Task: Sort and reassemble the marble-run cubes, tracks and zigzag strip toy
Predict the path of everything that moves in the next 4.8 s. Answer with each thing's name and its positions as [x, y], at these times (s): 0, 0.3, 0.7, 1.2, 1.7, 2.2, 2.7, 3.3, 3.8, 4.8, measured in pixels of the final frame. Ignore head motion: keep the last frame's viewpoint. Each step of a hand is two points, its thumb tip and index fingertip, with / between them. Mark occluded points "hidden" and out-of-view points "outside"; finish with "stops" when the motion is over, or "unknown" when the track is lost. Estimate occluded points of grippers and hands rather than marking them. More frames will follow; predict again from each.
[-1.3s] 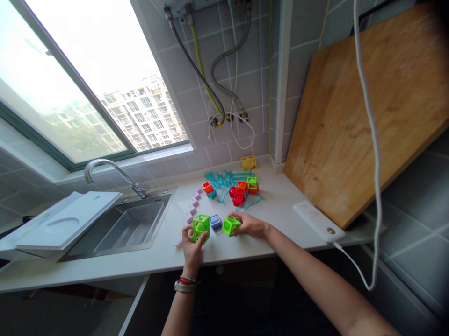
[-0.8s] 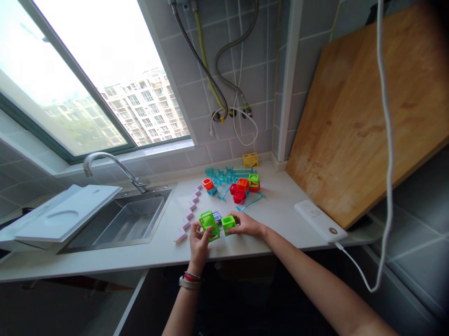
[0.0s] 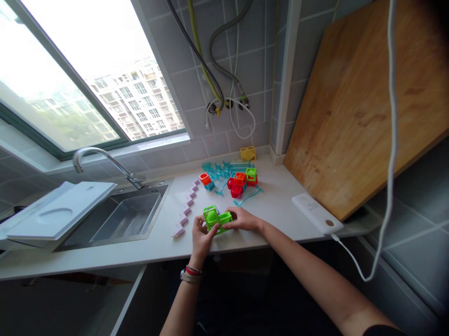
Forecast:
green double cube block: [211, 219] [211, 218] [211, 218] [207, 218] [209, 217] [210, 215] [210, 223] [217, 224] [216, 223] [223, 227]
green marble-run cube: [225, 220] [225, 221] [225, 221] [225, 215] [226, 214] [228, 212] [225, 220] [230, 225] stops
green marble-run cube: [251, 174] [251, 174] [251, 174] [251, 174] [251, 174] [251, 174] [251, 174] [251, 174] [253, 174] [264, 174]
left hand: [218, 225]/[207, 222] [217, 225]/[207, 222] [215, 223]/[207, 217] [213, 224]/[203, 213] [214, 224]/[208, 211] [214, 222]/[209, 212] [221, 228]/[209, 211] [220, 226]/[210, 209] [222, 227]/[210, 210] [231, 221]/[226, 209]
right hand: [224, 230]/[226, 220] [223, 230]/[226, 222] [223, 231]/[225, 222] [225, 229]/[222, 210] [225, 229]/[223, 211] [225, 228]/[224, 210] [230, 209]/[228, 203] [254, 177]/[257, 170] [253, 181]/[255, 177] [267, 175]/[263, 176]

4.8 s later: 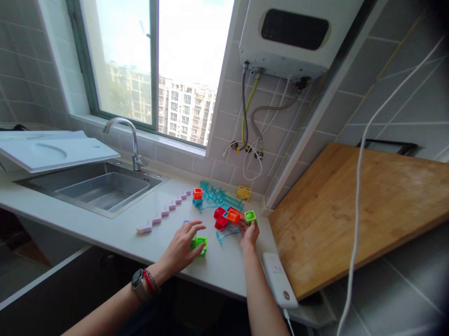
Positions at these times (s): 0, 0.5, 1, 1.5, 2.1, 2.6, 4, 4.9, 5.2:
green marble-run cube: [201, 245] [202, 246] [204, 248] [202, 263] [203, 257] [202, 257] [207, 256] stops
green marble-run cube: [250, 217] [254, 217] [223, 240] [212, 246] [207, 242] [205, 245] [211, 240] stops
left hand: [202, 243]/[205, 228] [196, 247]/[190, 226] [196, 250]/[197, 234] [197, 253]/[201, 238] [196, 251]/[193, 241] [195, 259]/[192, 237] [186, 233]/[192, 228] [196, 251]/[196, 242] [196, 251]/[196, 243]
right hand: [252, 219]/[248, 218] [254, 218]/[253, 218] [226, 239]/[226, 231] [214, 245]/[213, 236] [205, 253]/[209, 234] [201, 261]/[207, 236] [213, 244]/[214, 233] stops

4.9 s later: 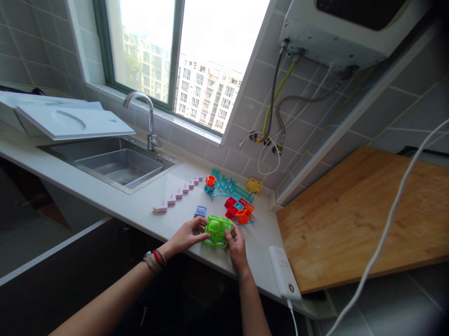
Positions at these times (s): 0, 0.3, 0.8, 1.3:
right hand: [227, 231]/[227, 221] [227, 231]/[227, 221] [229, 228]/[233, 216] [214, 230]/[214, 216]

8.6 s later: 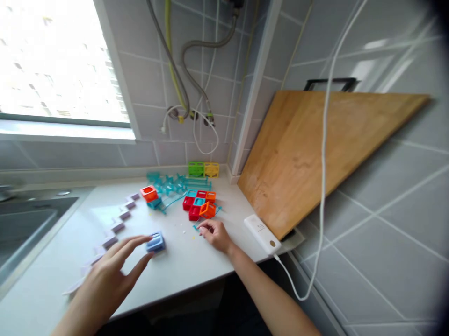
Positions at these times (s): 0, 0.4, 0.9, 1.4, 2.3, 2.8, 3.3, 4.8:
blue marble-run cube: [155, 243] [155, 242] [170, 239] [178, 248] [182, 239] [223, 175] [225, 180] [221, 177]
left hand: [151, 259]/[147, 240] [154, 253]/[150, 233] [162, 243]/[165, 232] [174, 250]/[166, 253] [162, 253]/[164, 257] [147, 252]/[170, 257] [156, 254]/[174, 260] [160, 255]/[176, 260]
right hand: [201, 229]/[197, 230] [201, 230]/[197, 231] [200, 231]/[197, 233] [198, 236]/[196, 240] [187, 245]/[176, 223] [221, 179]/[226, 171] [226, 183]/[225, 175] [220, 184]/[220, 182]

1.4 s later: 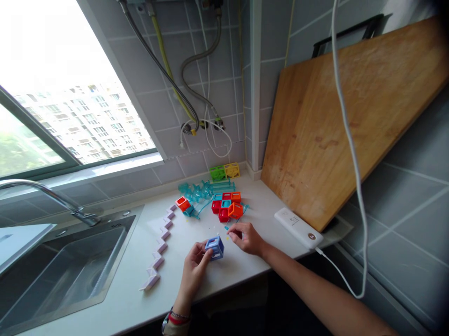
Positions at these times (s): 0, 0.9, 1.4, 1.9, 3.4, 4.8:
blue marble-run cube: [214, 247] [216, 240] [244, 173] [247, 177] [243, 175] [243, 172]
left hand: [211, 250]/[206, 253] [202, 253]/[204, 256] [189, 253]/[210, 256] [197, 254]/[213, 258] [200, 255]/[214, 258] [206, 254]/[215, 260]
right hand: [230, 236]/[228, 239] [221, 245]/[208, 226] [242, 178]/[246, 169] [249, 179]/[247, 172] [243, 182]/[243, 179] [245, 173]/[242, 169]

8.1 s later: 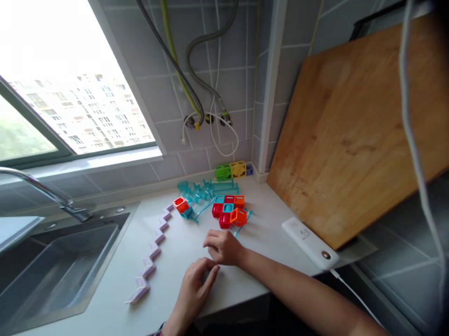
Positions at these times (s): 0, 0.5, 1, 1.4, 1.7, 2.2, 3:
left hand: [216, 269]/[216, 275] [215, 221]/[215, 215] [221, 228]/[228, 215] [224, 227]/[224, 220] [223, 226]/[221, 222] [215, 221]/[208, 209] [195, 210]/[195, 212]
right hand: [211, 247]/[204, 251] [220, 224]/[212, 222] [225, 219]/[220, 222] [228, 229]/[222, 232] [228, 229]/[221, 231] [235, 224]/[228, 224] [225, 234]/[217, 219]

